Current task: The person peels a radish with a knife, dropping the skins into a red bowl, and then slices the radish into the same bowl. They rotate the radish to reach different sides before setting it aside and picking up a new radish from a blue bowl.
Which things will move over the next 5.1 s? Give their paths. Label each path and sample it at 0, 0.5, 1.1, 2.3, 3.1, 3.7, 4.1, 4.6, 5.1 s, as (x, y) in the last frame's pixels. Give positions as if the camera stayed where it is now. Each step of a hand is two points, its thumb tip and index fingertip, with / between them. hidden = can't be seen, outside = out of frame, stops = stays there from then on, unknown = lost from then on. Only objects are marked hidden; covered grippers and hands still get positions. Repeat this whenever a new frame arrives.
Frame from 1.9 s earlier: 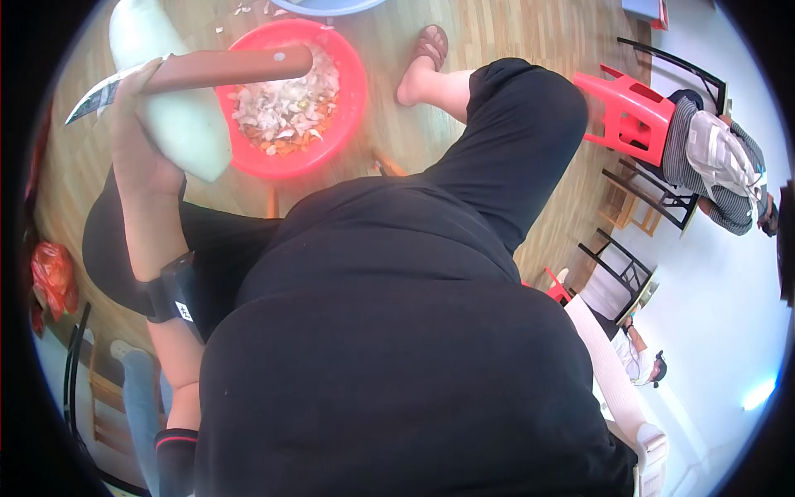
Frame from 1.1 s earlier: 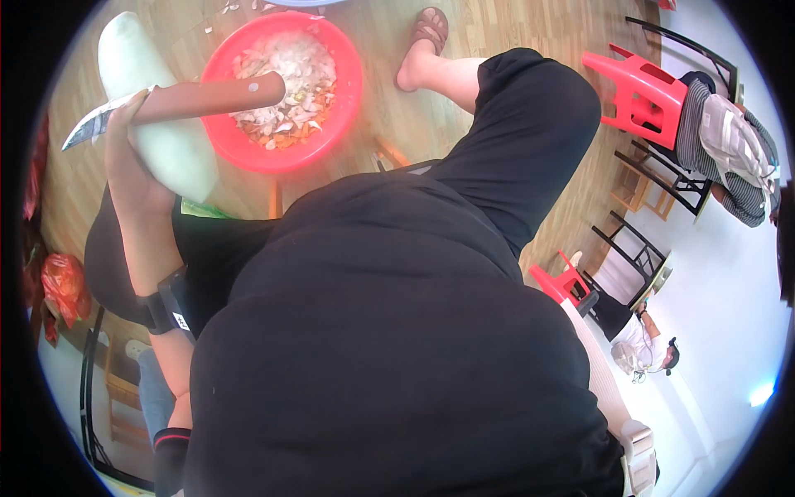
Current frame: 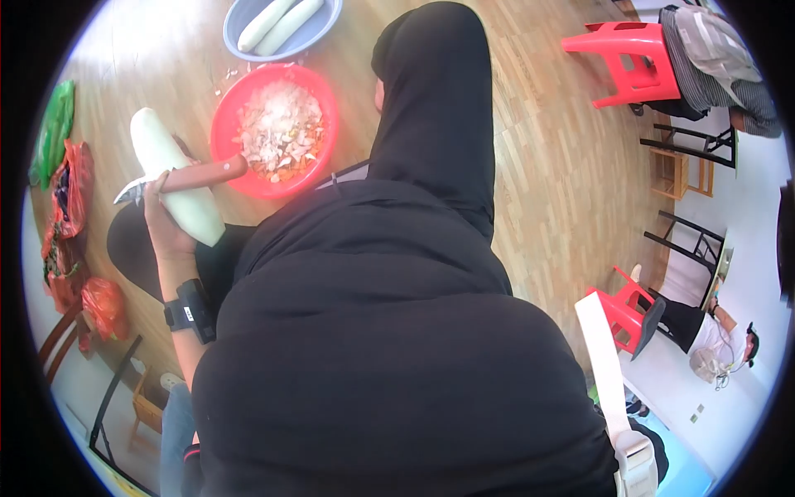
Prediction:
white radish: (174, 176) (185, 169) (189, 169) (187, 168) (192, 183) (192, 150) (190, 165) (209, 167) (211, 169)
knife with wooden handle: (173, 180) (185, 169) (189, 170) (191, 170) (199, 189) (188, 151) (249, 59) (210, 122) (214, 111)
left hand: (161, 175)/(177, 161) (169, 166)/(189, 154) (177, 165)/(193, 157) (181, 164)/(193, 157) (190, 183)/(201, 172) (191, 141)/(207, 137) (192, 171)/(213, 149) (205, 169)/(227, 154) (202, 178)/(229, 164)
right hand: (436, 246)/(452, 238) (442, 284)/(454, 277) (461, 318)/(469, 312) (515, 315)/(513, 314) outside (229, 158)/(223, 137) (270, 82)/(272, 44) (223, 130)/(209, 105) (227, 117)/(220, 89)

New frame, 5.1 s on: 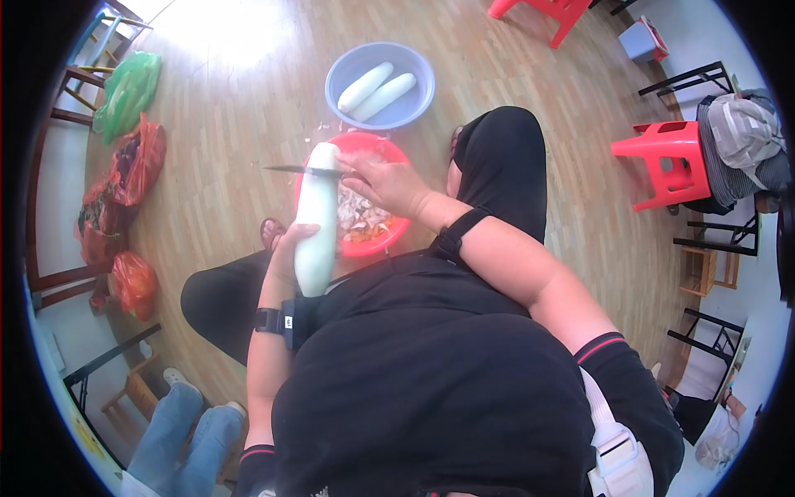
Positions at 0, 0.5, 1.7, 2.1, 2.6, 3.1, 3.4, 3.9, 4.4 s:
white radish: (317, 219) (307, 225) (305, 225) (310, 227) (316, 232) (321, 235) (320, 237) (323, 231) (319, 230)
knife with wooden handle: (335, 174) (338, 161) (332, 171) (339, 167) (346, 175) (349, 180) (351, 183) (363, 171) (353, 173)
left hand: (311, 225)/(331, 218) (297, 230)/(321, 224) (292, 227)/(322, 220) (301, 229)/(326, 231) (308, 225)/(331, 238) (313, 223)/(334, 236) stops
right hand: (347, 184)/(343, 156) (350, 173)/(351, 145) (343, 180)/(344, 155) (347, 178)/(352, 157) (351, 184)/(355, 168) (353, 186)/(351, 165) (352, 188)/(355, 170) (368, 176)/(374, 163) (354, 174)/(356, 175)

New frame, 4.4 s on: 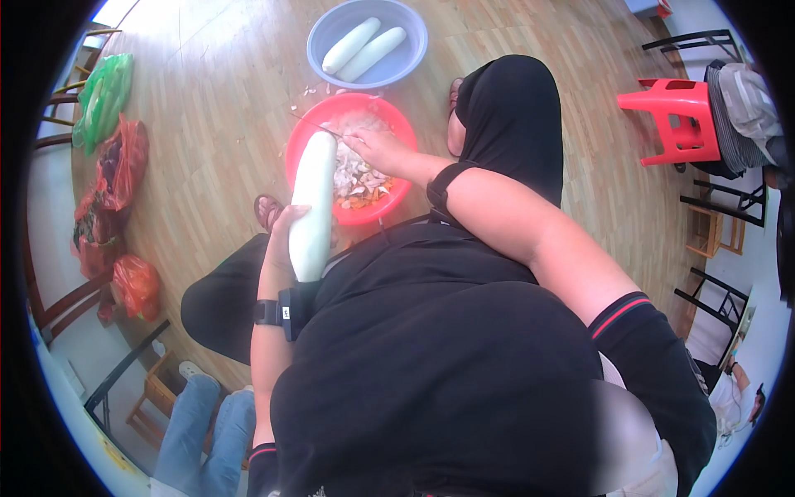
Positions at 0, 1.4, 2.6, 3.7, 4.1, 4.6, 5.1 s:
knife with wooden handle: (344, 138) (357, 127) (348, 135) (338, 115) (313, 176) (315, 178) (332, 136)
left hand: (300, 202)/(328, 204) (296, 208)/(329, 208) (306, 207)/(327, 207) (310, 194)/(321, 187) (315, 191)/(321, 181) (319, 193)/(322, 182) (320, 198)/(324, 184)
right hand: (345, 139)/(348, 140) (355, 129)/(363, 136) (354, 148)/(356, 132) (355, 137)/(357, 119) (328, 186)/(310, 169) (328, 184)/(311, 168) (341, 148)/(331, 128)

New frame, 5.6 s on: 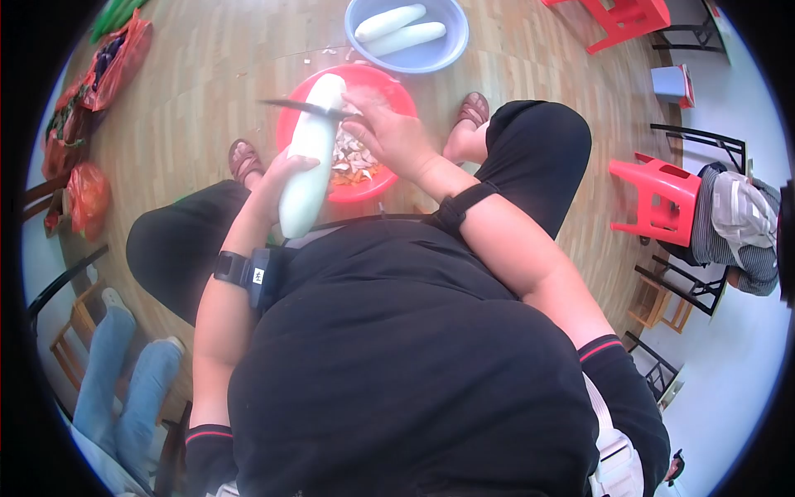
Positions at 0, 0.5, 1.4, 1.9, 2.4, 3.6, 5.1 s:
knife with wooden handle: (335, 116) (327, 129) (332, 122) (331, 122) (351, 96) (377, 80) (338, 122)
left hand: (310, 157)/(321, 144) (304, 156)/(325, 156) (305, 157)/(325, 160) (300, 162)/(326, 162) (308, 166)/(330, 159) (308, 177)/(333, 169) (304, 157)/(323, 153)
right hand: (346, 130)/(345, 97) (342, 142)/(335, 104) (344, 137)/(341, 101) (343, 138)/(341, 101) (364, 109)/(374, 75) (382, 92)/(400, 69) (346, 136)/(346, 97)

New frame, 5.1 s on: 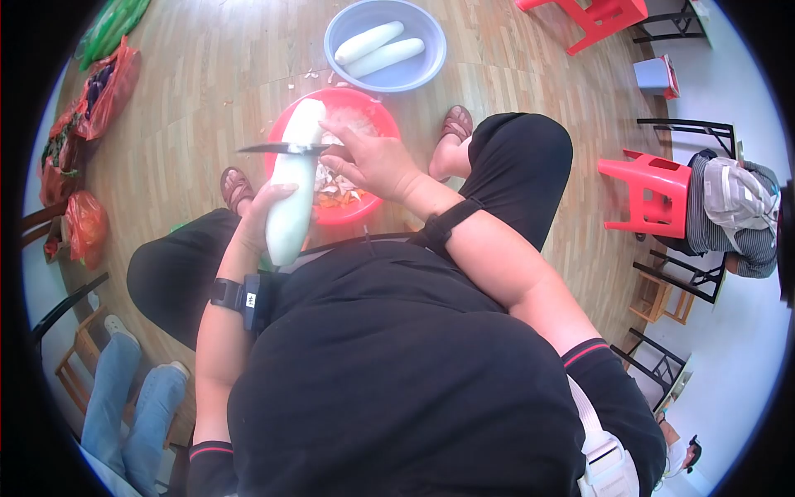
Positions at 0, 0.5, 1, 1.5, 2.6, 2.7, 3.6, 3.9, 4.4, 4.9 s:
knife with wooden handle: (318, 150) (325, 143) (320, 142) (353, 115) (340, 131) (340, 133) (334, 130) (347, 123) (334, 128) (359, 111)
left hand: (289, 186)/(308, 180) (293, 187)/(308, 180) (294, 191)/(311, 180) (296, 194)/(314, 188) (300, 194)/(315, 191) (299, 194)/(316, 191) (301, 198)/(316, 189) (302, 200)/(318, 191) (304, 205)/(317, 187) (304, 207)/(315, 183)
right hand: (327, 163)/(325, 125) (329, 156)/(333, 115) (330, 156)/(335, 116) (349, 130)/(362, 100) (344, 141)/(352, 109) (343, 145)/(349, 112) (340, 141)/(351, 126) (345, 138)/(355, 115) (339, 139)/(350, 114) (366, 118)/(377, 110)

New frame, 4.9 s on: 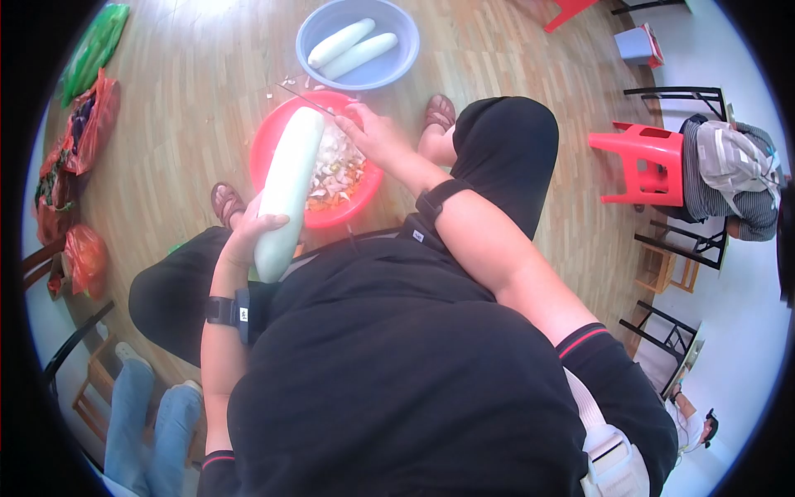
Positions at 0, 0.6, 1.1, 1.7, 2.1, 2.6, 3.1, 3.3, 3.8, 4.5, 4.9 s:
knife with wooden handle: (332, 113) (308, 122) (290, 167) (299, 143) (294, 158) (310, 128) (303, 137) (311, 132) (323, 118) (310, 140) (328, 123)
right hand: (338, 119)/(351, 110) (316, 132)/(319, 121) (299, 178)/(298, 148) (310, 155)/(315, 124) (300, 171)/(306, 126) (319, 139)/(333, 101) (311, 153)/(322, 113) (315, 147)/(331, 108) (330, 132)/(350, 106) (316, 151)/(326, 113) (332, 132)/(347, 112)

